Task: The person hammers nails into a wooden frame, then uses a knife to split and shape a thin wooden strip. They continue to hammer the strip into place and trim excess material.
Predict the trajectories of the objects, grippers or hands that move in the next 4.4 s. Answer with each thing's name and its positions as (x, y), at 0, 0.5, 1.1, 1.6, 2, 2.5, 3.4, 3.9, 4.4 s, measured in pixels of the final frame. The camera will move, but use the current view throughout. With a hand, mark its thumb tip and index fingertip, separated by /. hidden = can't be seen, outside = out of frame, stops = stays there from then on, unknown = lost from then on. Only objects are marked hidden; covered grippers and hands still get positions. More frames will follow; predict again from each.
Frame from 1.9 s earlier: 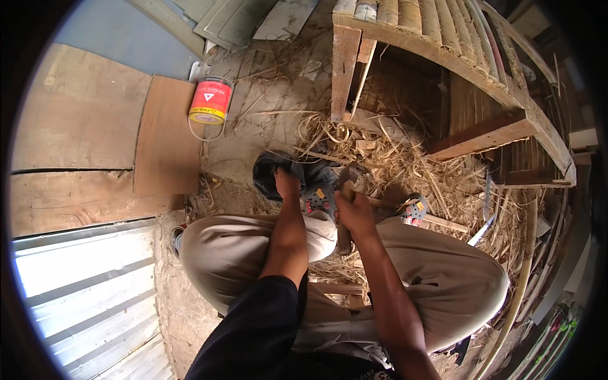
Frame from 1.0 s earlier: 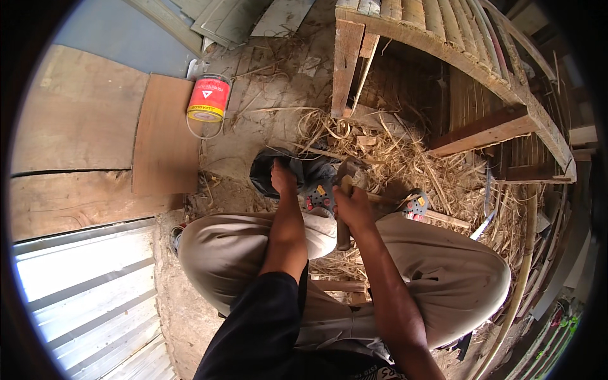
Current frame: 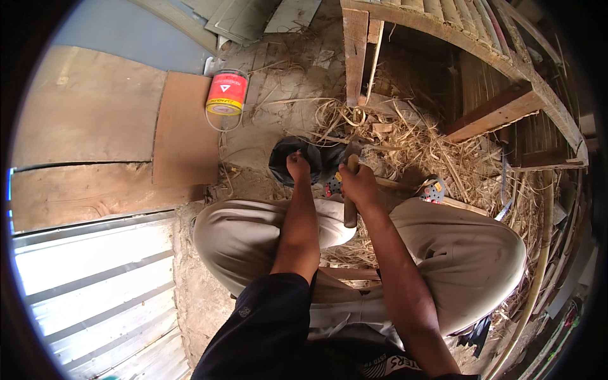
claw hammer with wooden handle: (352, 171) (350, 167) (353, 158) (501, 153) (574, 155) (531, 160) (547, 171) (570, 112) (532, 46)
left hand: (298, 150)/(297, 151) (301, 155)/(298, 151) (304, 148)/(300, 142) (396, 26)/(392, 18) (505, 31)/(502, 25) (485, 29)/(482, 25) (494, 41)/(486, 36) (496, 44)/(487, 37) (492, 47)/(484, 41)
right hand: (340, 164)/(344, 178) (336, 162)/(343, 172) (342, 151)/(346, 163) (490, 146)/(487, 157) (567, 148)/(562, 159) (523, 167)/(518, 174) (540, 170)/(535, 185) (564, 108)/(558, 120) (528, 51)/(522, 50)

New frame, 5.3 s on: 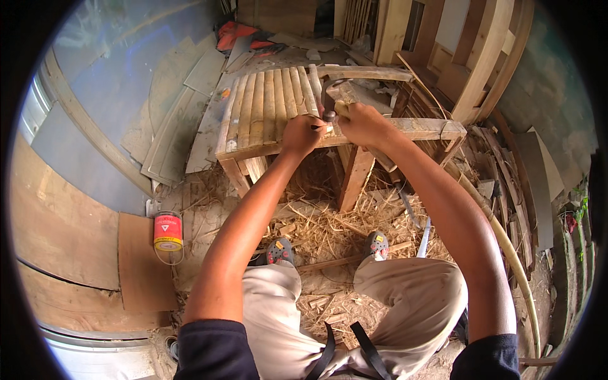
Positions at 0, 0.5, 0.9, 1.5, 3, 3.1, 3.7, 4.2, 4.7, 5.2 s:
claw hammer with wooden handle: (344, 111) (372, 125) (362, 126) (351, 102) (354, 121) (360, 107) (360, 124) (353, 128) stops
left hand: (323, 128)/(322, 129) (324, 101)/(320, 94) (325, 111)/(325, 102) (326, 110)/(323, 101) (330, 112)/(326, 104) (330, 110)/(325, 100) (328, 109)/(324, 100) (328, 108)/(324, 101) (326, 111)/(325, 103) (319, 136)/(320, 126)
right hand: (341, 117)/(342, 117) (365, 126)/(369, 135) (354, 132)/(360, 143) (347, 109)/(353, 110) (352, 113)/(355, 119) (353, 112)/(356, 123) (354, 122)/(352, 133) (348, 126)/(348, 139) (347, 134)/(355, 138) (349, 131)/(354, 145)

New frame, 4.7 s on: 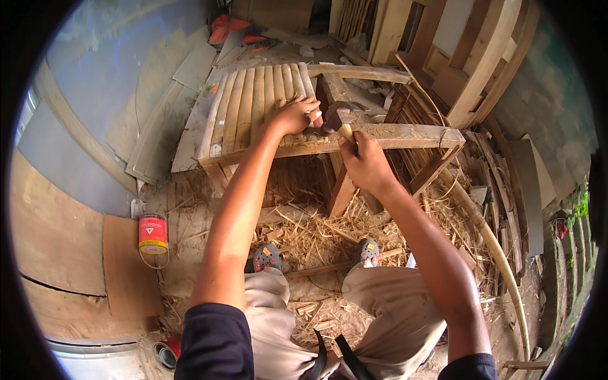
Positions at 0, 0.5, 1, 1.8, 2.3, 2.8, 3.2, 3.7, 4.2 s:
claw hammer with wooden handle: (348, 135) (350, 136) (350, 135) (354, 126) (341, 120) (346, 118) (340, 123) (358, 118) (358, 119)
left hand: (319, 113)/(318, 104) (311, 141)/(313, 130) (313, 132)/(310, 127) (316, 132)/(313, 128) (315, 133)/(314, 128) (316, 133)/(312, 130) (315, 133)/(314, 130) (313, 123)/(312, 121) (322, 115)/(319, 101)
right hand: (342, 140)/(350, 145) (344, 137)/(349, 151) (344, 137)/(349, 152) (347, 127)/(352, 141) (336, 126)/(343, 136) (341, 123)/(349, 130) (337, 128)/(344, 133) (353, 124)/(358, 134) (353, 127)/(357, 142)

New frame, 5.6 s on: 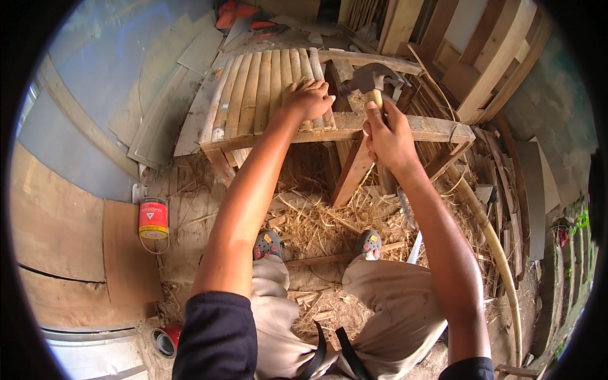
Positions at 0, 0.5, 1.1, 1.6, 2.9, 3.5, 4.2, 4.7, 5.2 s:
claw hammer with wooden handle: (374, 103) (366, 116) (363, 118) (348, 111) (359, 116) (376, 112) (364, 116) (367, 104) (363, 118)
right hand: (365, 109)/(368, 119) (362, 117)/(362, 130) (357, 117)/(356, 133) (346, 118)/(352, 117) (354, 120)/(360, 126) (370, 112)/(364, 124) (356, 121)/(362, 129) (361, 109)/(363, 113) (356, 122)/(362, 132)

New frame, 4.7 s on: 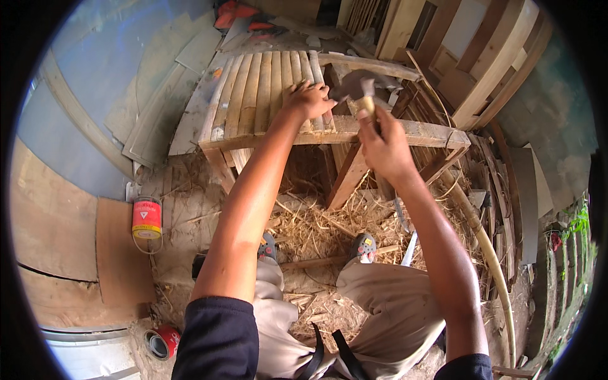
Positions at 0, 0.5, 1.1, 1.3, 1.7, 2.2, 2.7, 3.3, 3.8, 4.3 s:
claw hammer with wooden handle: (368, 108) (363, 122) (361, 124) (377, 115) (362, 126) (379, 110) (357, 125) (388, 94) (386, 90) (352, 121)
right hand: (361, 113)/(363, 117) (356, 126)/(361, 135) (357, 124)/(363, 131) (371, 119)/(368, 126) (357, 129)/(364, 137) (367, 118)/(372, 126) (350, 127)/(360, 135) (379, 99)/(378, 116) (375, 94)/(374, 115) (347, 103)/(359, 112)

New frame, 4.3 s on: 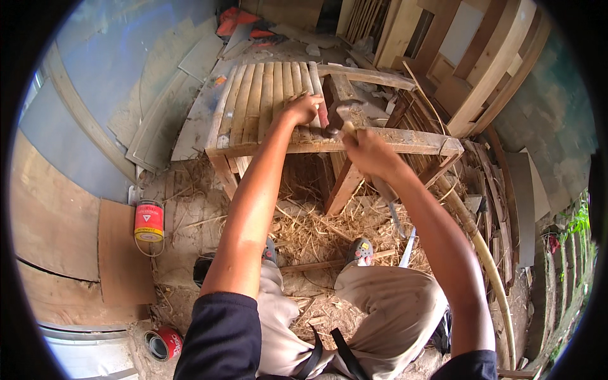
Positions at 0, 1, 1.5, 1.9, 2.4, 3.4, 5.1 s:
claw hammer with wooden handle: (349, 130) (344, 153) (232, 245) (243, 255) (248, 255) (252, 253) (248, 238)
left hand: (311, 106)/(323, 104) (233, 192)/(240, 181) (211, 282)/(211, 280) (219, 272)/(217, 267) (221, 270)/(218, 268) (220, 266)/(220, 264) (214, 256)/(214, 253)
right hand: (344, 113)/(355, 121) (333, 152)/(329, 151) (224, 248)/(227, 249) (240, 264)/(245, 266) (246, 266)/(250, 266) (249, 264)/(255, 263) (244, 257)/(248, 255)

